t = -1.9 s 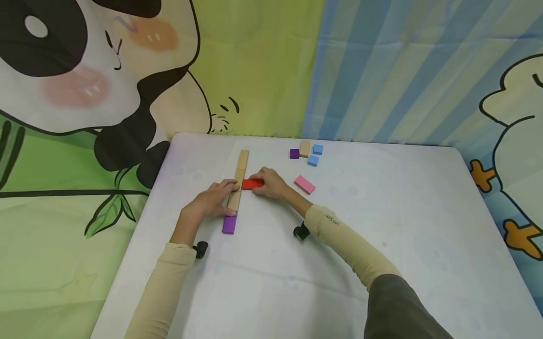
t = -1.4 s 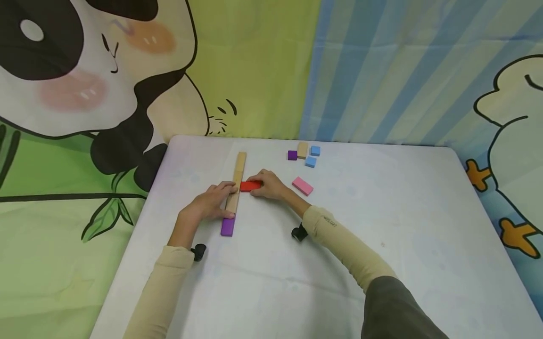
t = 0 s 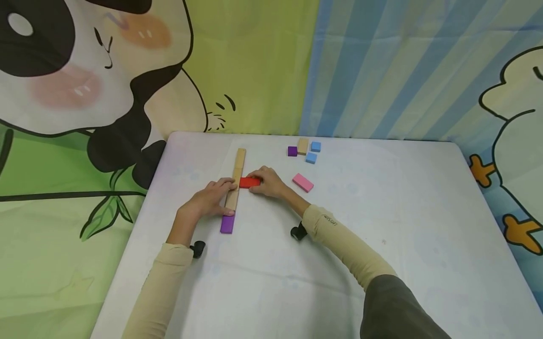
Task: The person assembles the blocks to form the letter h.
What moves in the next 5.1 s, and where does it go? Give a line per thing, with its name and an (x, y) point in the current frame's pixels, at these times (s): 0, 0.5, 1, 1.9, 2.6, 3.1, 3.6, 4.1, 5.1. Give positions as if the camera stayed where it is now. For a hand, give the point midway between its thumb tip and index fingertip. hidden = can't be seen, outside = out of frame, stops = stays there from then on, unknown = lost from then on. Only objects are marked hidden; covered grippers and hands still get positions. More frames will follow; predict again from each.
red rectangular block: (249, 182) (260, 178) (264, 177) (267, 184) (275, 217) (276, 222) stops
right hand: (246, 184) (255, 179) (257, 177) (254, 188) (267, 219) (268, 226) (268, 228) (267, 228) (302, 150)

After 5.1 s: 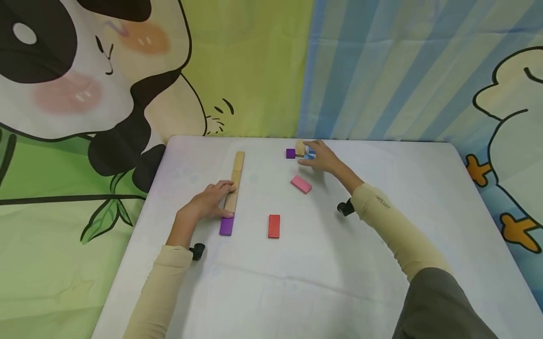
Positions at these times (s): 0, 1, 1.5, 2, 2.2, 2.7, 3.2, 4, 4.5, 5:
plain wooden rectangular block: (300, 148) (299, 147) (288, 174) (281, 199) (278, 202) stops
right hand: (300, 152) (296, 147) (286, 174) (277, 202) (273, 204) (271, 206) (271, 206) (271, 205) (293, 153) (302, 152)

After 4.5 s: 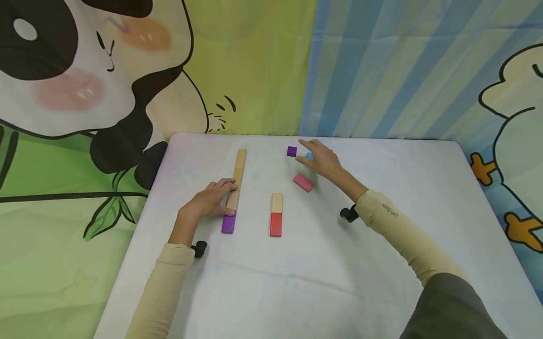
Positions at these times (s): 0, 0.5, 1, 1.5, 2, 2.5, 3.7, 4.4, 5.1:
pink rectangular block: (303, 182) (303, 182) (303, 182) (303, 182) (292, 175) (258, 175) (250, 180) stops
right hand: (295, 151) (304, 150) (297, 179) (297, 183) (285, 177) (252, 176) (244, 180) (309, 147) (308, 155)

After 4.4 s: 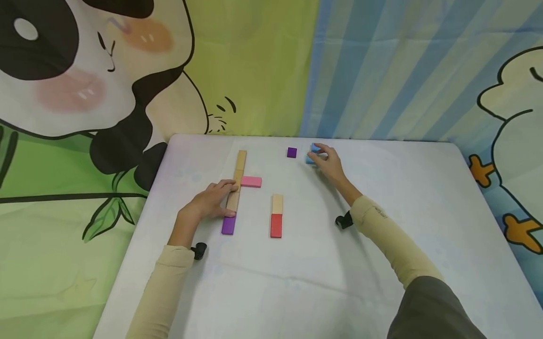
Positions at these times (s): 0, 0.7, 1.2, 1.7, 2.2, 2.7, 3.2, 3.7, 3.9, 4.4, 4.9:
small blue square block: (310, 160) (311, 158) (279, 174) (265, 181) stops
small blue square block: (316, 148) (316, 148) (316, 148) (316, 148) (316, 148) (316, 148) (316, 148) (316, 148) (317, 147) (314, 147) (279, 181)
right hand: (309, 148) (309, 156) (276, 175) (263, 183) (257, 184) (258, 180) (296, 146) (309, 146) (311, 145) (310, 147) (276, 182)

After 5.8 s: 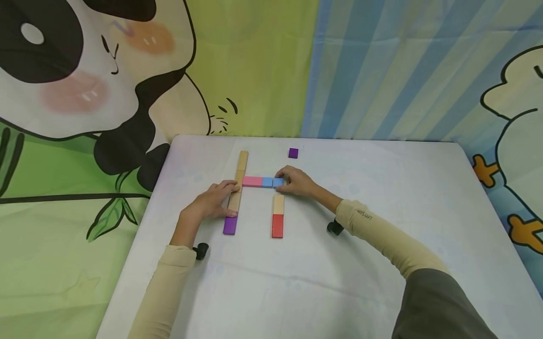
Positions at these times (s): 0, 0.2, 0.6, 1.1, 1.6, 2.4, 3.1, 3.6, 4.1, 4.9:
small purple square block: (294, 153) (294, 153) (294, 153) (294, 153) (294, 153) (279, 189) stops
right hand: (274, 184) (273, 184) (273, 178) (288, 149) (290, 152) (276, 191) stops

